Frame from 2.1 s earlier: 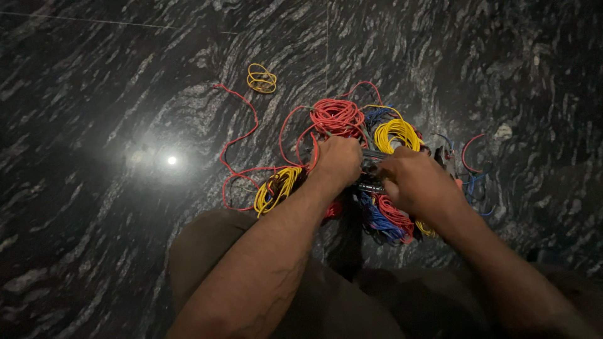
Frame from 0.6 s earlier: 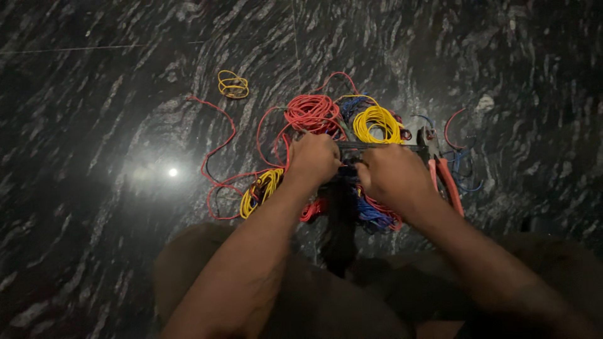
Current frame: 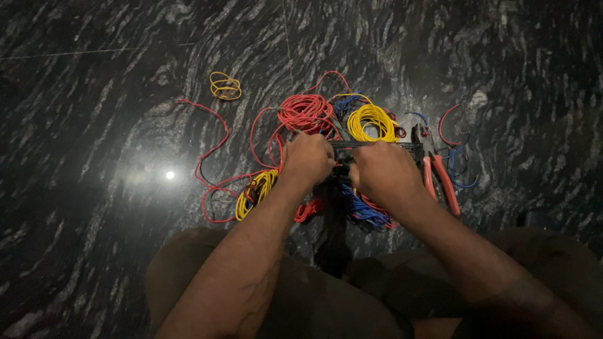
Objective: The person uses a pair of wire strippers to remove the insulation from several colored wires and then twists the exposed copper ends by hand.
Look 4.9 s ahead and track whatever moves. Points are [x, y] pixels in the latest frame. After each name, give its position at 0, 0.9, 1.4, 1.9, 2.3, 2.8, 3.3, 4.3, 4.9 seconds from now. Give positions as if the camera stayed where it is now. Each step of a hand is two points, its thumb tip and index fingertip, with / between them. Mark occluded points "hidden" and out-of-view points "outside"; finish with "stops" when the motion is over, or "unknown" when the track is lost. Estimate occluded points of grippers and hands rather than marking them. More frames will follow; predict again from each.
long loose red wire: [281, 155] [282, 155] [283, 155] [282, 155] [282, 156] [283, 155] [290, 155] [303, 156] [304, 150]

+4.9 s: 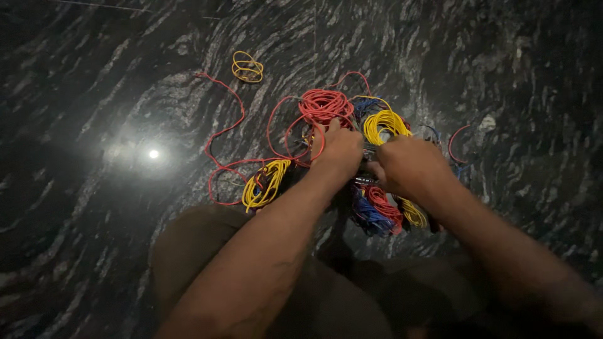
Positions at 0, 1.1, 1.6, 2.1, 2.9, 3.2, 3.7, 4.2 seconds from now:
yellow screwdriver: hidden [380, 160] [389, 157] [396, 155] [393, 150] [398, 148] [394, 152] [391, 154]
long loose red wire: [322, 143] [326, 139] [311, 144] [305, 144] [310, 143] stops
left hand: [353, 152]/[352, 149] [355, 148]/[356, 146] [348, 160]/[346, 153] [345, 163]/[346, 160] [350, 161]/[349, 159] [348, 159]/[347, 158] [346, 161]/[346, 161] [347, 158]/[346, 156]
right hand: [378, 173]/[390, 168] [375, 172]/[384, 160] [376, 165]/[389, 142] [380, 163]/[390, 134] [381, 162]/[394, 129] [391, 157]/[404, 126] [383, 158]/[390, 141] [385, 165]/[392, 150]

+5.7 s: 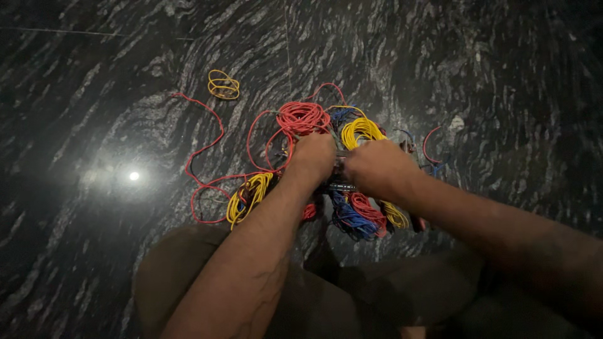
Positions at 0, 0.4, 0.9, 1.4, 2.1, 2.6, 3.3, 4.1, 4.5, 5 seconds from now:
yellow screwdriver: hidden hidden hidden hidden hidden hidden hidden hidden [374, 168] [363, 186]
long loose red wire: [290, 151] [292, 148] [293, 152] [294, 151] [294, 153] [290, 153] [286, 155] [286, 155] [284, 151] [333, 159]
left hand: [326, 158]/[324, 154] [326, 155]/[326, 153] [326, 158]/[326, 154] [327, 159]/[328, 157] [324, 150]/[325, 151] [323, 150]/[324, 150] [318, 151]/[320, 151] [320, 147]/[321, 149] [322, 159]/[322, 153] [323, 164]/[315, 169]
right hand: [356, 175]/[361, 172] [357, 180]/[358, 177] [358, 181]/[361, 179] [358, 179]/[357, 174] [361, 182]/[359, 174] [362, 179]/[367, 180] [358, 179]/[363, 174] [360, 178]/[361, 176] [371, 181]/[373, 176] [364, 196]/[361, 186]

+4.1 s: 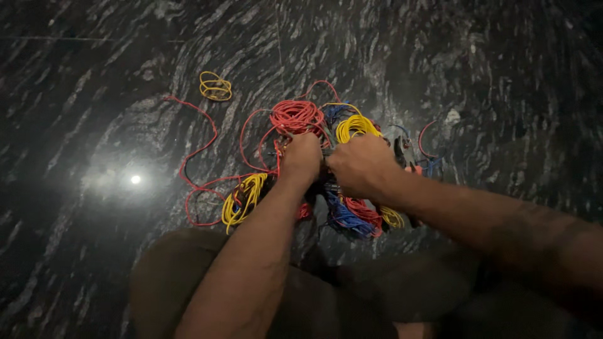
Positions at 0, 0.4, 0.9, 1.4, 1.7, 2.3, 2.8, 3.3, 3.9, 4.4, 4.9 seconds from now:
yellow screwdriver: hidden [364, 166] [359, 182] hidden hidden hidden [371, 199] stops
long loose red wire: [278, 155] [276, 152] [323, 159] [341, 174] [341, 178] [341, 168] [346, 170] [341, 166] stops
left hand: [312, 148]/[313, 149] [313, 159]/[313, 153] [313, 164]/[305, 169] [356, 200]/[357, 184] [352, 197]/[345, 203] [341, 192]/[344, 191] [340, 173]/[328, 172] [336, 158]/[329, 161] [324, 152]/[317, 154] [338, 167]/[331, 159] [330, 149]/[323, 150]
right hand: [350, 177]/[351, 176] [361, 179]/[363, 175] [355, 195]/[352, 185] [362, 173]/[353, 176] [356, 186]/[353, 185] [360, 171]/[354, 164] [361, 173]/[355, 168] [351, 183]/[348, 175] [346, 182]/[345, 178] [349, 178]/[348, 177] [347, 183]/[346, 178]

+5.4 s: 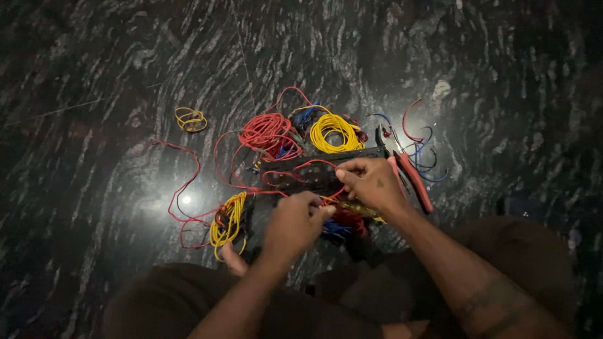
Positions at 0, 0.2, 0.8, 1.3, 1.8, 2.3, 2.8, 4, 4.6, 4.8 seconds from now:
red-handled pliers: [399, 164] [399, 164] [399, 164] [399, 164] [399, 164] [399, 164] [399, 165] [367, 192] [354, 191] [352, 192]
left hand: [332, 208]/[319, 205] [336, 202]/[324, 201] [330, 198]/[324, 198] [321, 192]/[317, 194] [316, 196]/[319, 196] [314, 194]/[314, 193] [319, 193]/[319, 189] [325, 185]/[328, 181] [326, 186]/[329, 182] [318, 190]/[313, 186]
right hand: [339, 175]/[339, 173] [338, 177]/[338, 176] [335, 183]/[333, 177] [338, 182]/[339, 185] [340, 179]/[340, 175] [390, 173]/[400, 160] [395, 194]/[415, 168] [401, 217]/[396, 210] [385, 218]/[381, 210] [383, 217]/[381, 209]

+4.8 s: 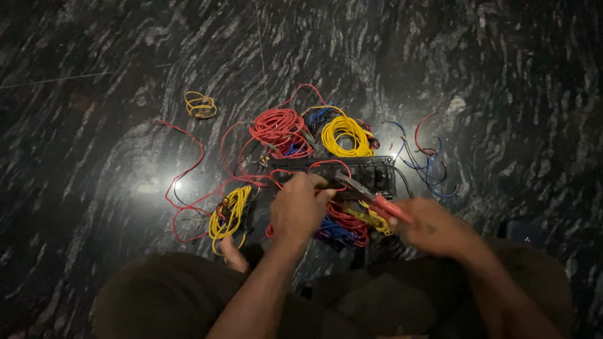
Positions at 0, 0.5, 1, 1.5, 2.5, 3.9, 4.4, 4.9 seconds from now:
left hand: [328, 192]/[323, 187] [333, 198]/[330, 196] [331, 194]/[332, 190] [309, 194]/[303, 190] [339, 190]/[338, 189] [327, 185]/[338, 179] [327, 191]/[339, 184] [327, 191]/[339, 184]
right hand: [390, 227]/[388, 218] [387, 226]/[387, 222] [388, 232]/[377, 221] [395, 230]/[390, 221] [390, 226]/[389, 221] [383, 220]/[389, 219] [387, 227]/[376, 211] [388, 224]/[378, 214]

